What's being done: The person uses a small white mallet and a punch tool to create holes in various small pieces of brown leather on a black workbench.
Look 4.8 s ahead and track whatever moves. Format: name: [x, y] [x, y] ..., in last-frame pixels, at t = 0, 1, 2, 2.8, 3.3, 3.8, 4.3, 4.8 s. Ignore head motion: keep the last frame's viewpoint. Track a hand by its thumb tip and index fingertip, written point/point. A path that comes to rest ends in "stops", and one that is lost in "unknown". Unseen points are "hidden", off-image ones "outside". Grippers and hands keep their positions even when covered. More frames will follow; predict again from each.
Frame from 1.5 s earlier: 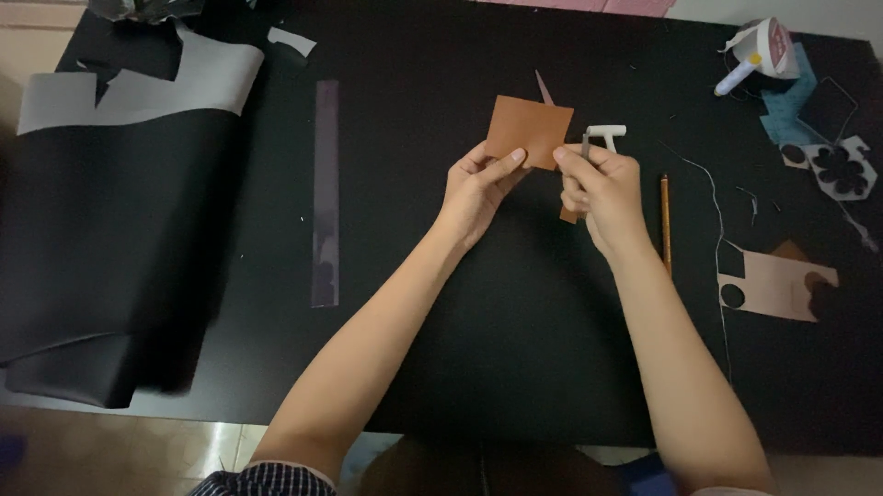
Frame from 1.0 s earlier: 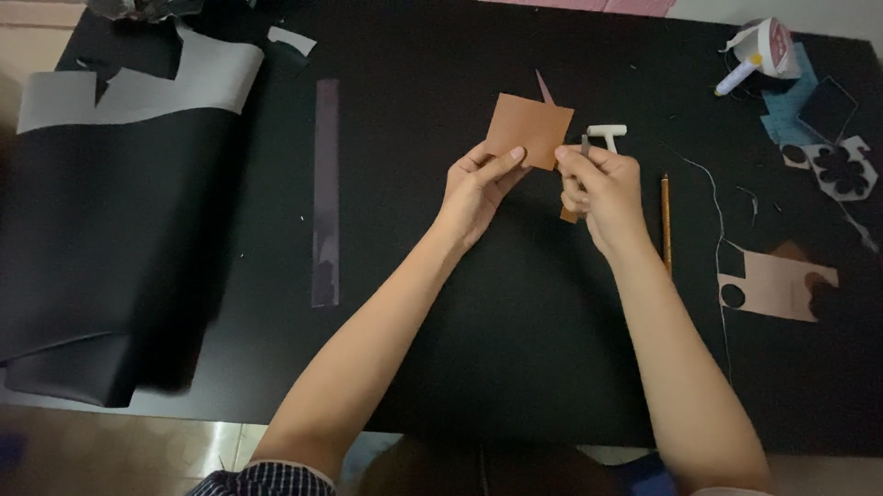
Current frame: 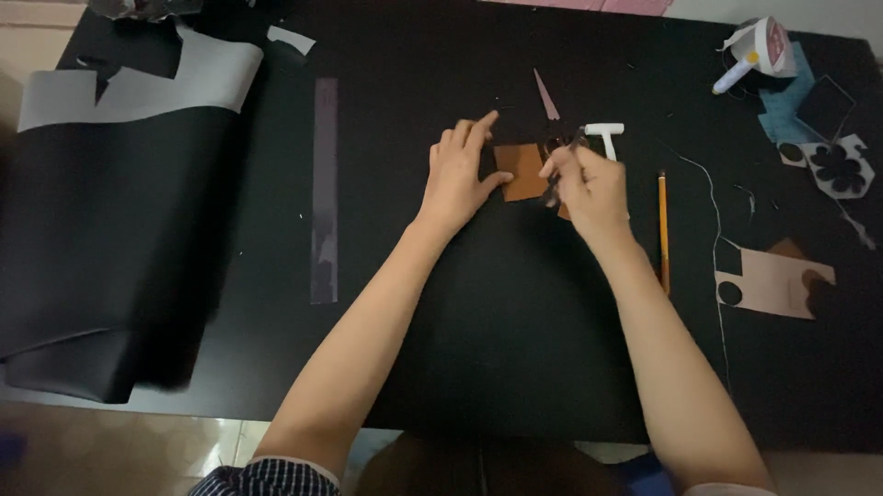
metal punch tool: [563, 167] [522, 166] [521, 159] [519, 156] stops
small white mallet: [610, 149] [610, 149] [610, 149] [649, 102] [547, 149] [552, 142] [562, 133] [560, 132]
left hand: [506, 177]/[494, 114] [507, 185]/[507, 163] [530, 168]/[527, 152] [524, 181]/[518, 170] [521, 172]/[510, 162] stops
right hand: [555, 150]/[539, 175] [513, 167]/[517, 181] [505, 186]/[517, 190] [652, 146]/[647, 135] [566, 205]/[566, 212] [570, 199]/[573, 205] [572, 192]/[573, 199] [578, 189]/[576, 199]

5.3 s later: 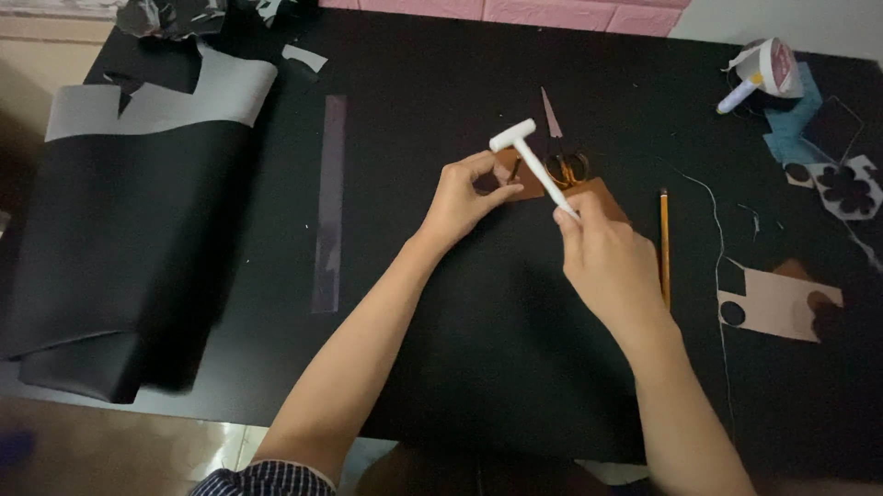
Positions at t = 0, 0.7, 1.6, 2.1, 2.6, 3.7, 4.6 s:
square brown leather piece: [519, 176] [519, 176] [515, 202] [513, 199] [511, 196] [518, 183] [520, 186]
metal punch tool: [513, 171] [536, 187] [547, 184] [542, 180] [540, 182] stops
small white mallet: [537, 168] [616, 173] stops
left hand: [521, 188]/[509, 182] [537, 207]/[528, 200] [508, 194]/[522, 184] [523, 204]/[523, 182] [526, 206]/[521, 186] stops
right hand: [561, 216]/[565, 221] [620, 193]/[633, 202] [532, 185]/[537, 204] [527, 175]/[538, 206] [522, 181]/[540, 212] [525, 189]/[530, 201] [527, 189]/[530, 200]

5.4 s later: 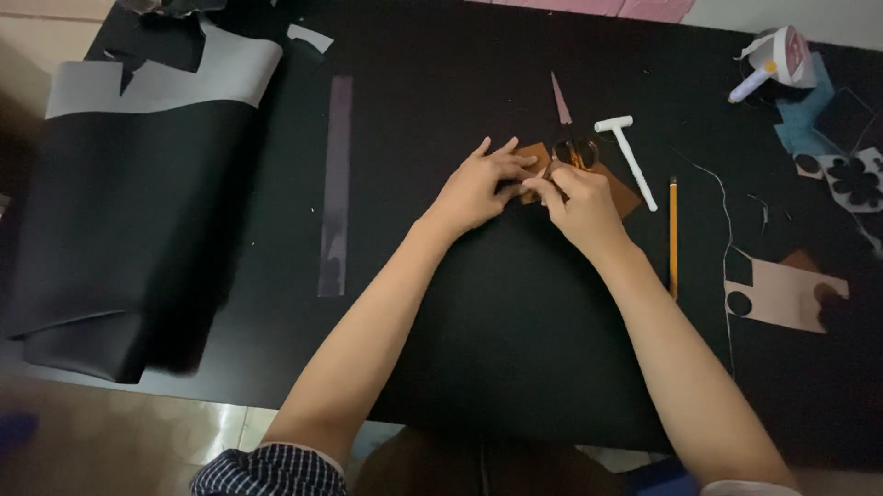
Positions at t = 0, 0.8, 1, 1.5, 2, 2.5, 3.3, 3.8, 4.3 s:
small white mallet: [629, 158] [629, 155] [629, 154] [613, 115] [607, 115] [592, 134] [569, 158] [572, 149] [585, 141]
left hand: [528, 190]/[536, 179] [558, 176]/[557, 162] [557, 187]/[556, 173] [544, 184]/[543, 171] [544, 181]/[541, 177] stops
right hand: [525, 179]/[545, 195] [629, 174]/[656, 173] [645, 184]/[648, 183] [639, 164]/[619, 164] [634, 173]/[616, 167] [624, 192]/[609, 196] [600, 198]/[596, 209] [602, 204]/[597, 216] [616, 193]/[607, 201]

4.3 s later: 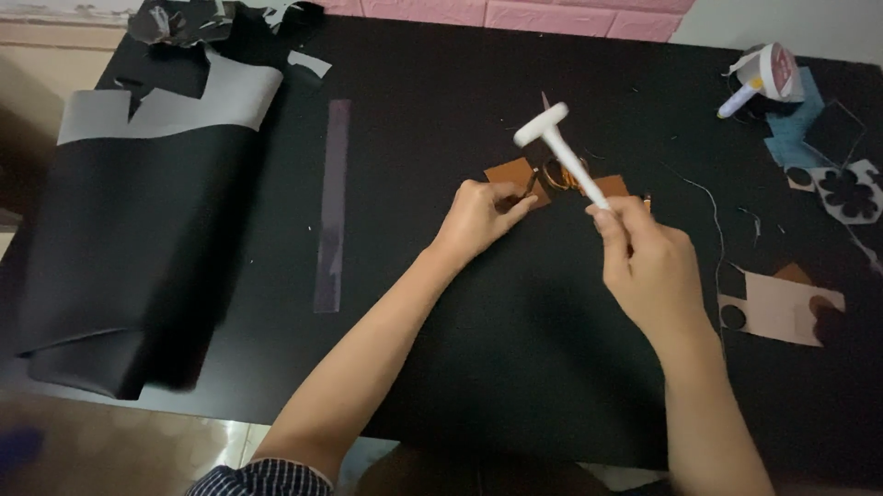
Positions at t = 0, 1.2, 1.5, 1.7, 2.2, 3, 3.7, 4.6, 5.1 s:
small white mallet: [570, 161] [606, 187] [591, 186] stops
left hand: [532, 200]/[529, 199] [537, 201]/[532, 198] [529, 202]/[528, 202] [529, 205]/[532, 203] [518, 198]/[518, 177] [525, 203]/[519, 179] [526, 204]/[519, 178] [525, 202]/[520, 179] [521, 168]/[534, 158]
right hand: [602, 211]/[594, 219] [600, 191]/[618, 190] [510, 183]/[523, 176] [519, 178]/[533, 190] [515, 191]/[528, 214] [531, 190]/[534, 201] [539, 185]/[538, 197] [532, 189]/[538, 201] [530, 186]/[537, 205]

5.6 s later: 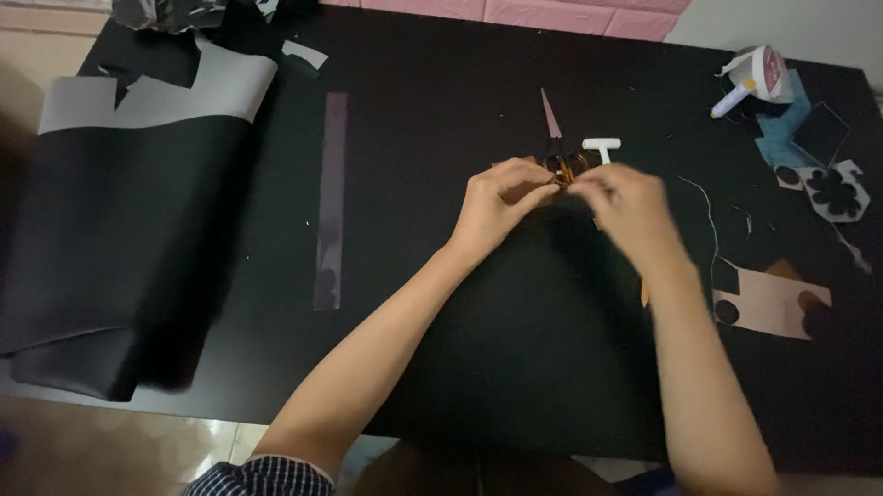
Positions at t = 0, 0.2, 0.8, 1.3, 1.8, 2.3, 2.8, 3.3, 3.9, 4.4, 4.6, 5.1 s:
small white mallet: [606, 160] [612, 180] [614, 162] [594, 179] [579, 189] [597, 162] [589, 168] [580, 182] [580, 182] [641, 165] [622, 177] [610, 176]
left hand: [557, 189]/[558, 175] [556, 198]/[554, 188] [550, 195]/[537, 194] [549, 198]/[535, 196] [550, 197]/[532, 199] [549, 198]/[535, 198] [546, 199]/[535, 196] [547, 198]/[536, 196] [546, 198]/[535, 195] [548, 197]/[538, 196] [550, 200]/[539, 198] [546, 199]/[535, 192]
right hand: [574, 185]/[579, 192] [608, 195]/[622, 199] [643, 189]/[625, 189] [610, 218]/[601, 218] [598, 224]/[595, 222] [616, 215]/[611, 211] [617, 214]/[610, 211] [601, 221]/[599, 224] [603, 223]/[602, 221] [638, 195]/[645, 201] [622, 200]/[630, 206] [601, 186]/[614, 191]

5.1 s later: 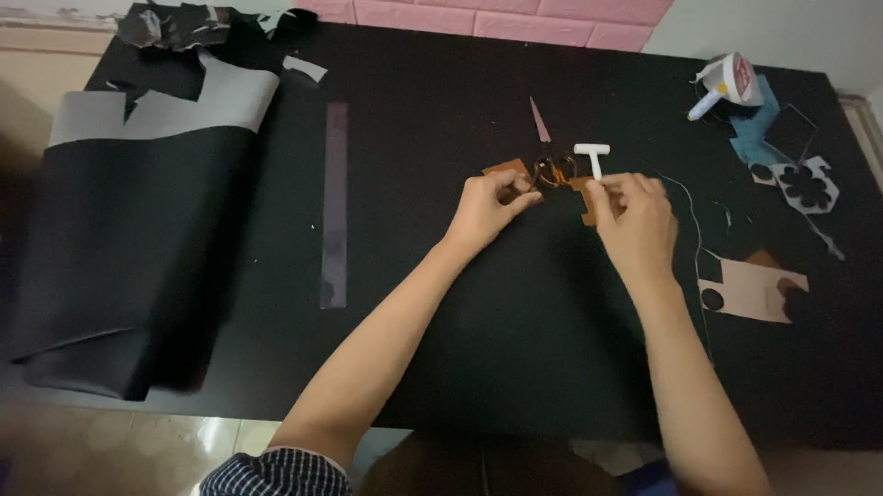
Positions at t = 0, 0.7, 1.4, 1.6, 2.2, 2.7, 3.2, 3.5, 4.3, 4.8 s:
metal punch tool: [534, 180] [547, 176] [545, 178] [539, 184] [547, 182] [552, 180] [540, 183] [537, 181] [536, 176] [532, 184]
left hand: [539, 197]/[528, 191] [520, 205]/[522, 188] [512, 197]/[520, 188] [520, 202]/[523, 189] [511, 189]/[516, 174] [517, 198]/[515, 157] [519, 197]/[514, 160] [516, 197]/[516, 168] [540, 186]/[541, 174] [535, 197]/[535, 189]
right hand: [590, 183]/[602, 187] [533, 171]/[542, 194] [529, 178]/[538, 204] [529, 183]/[533, 204] [525, 194]/[527, 193] [535, 184]/[536, 190] [529, 189]/[537, 199] [529, 185]/[539, 206] [603, 182]/[609, 197] [624, 195]/[622, 196]

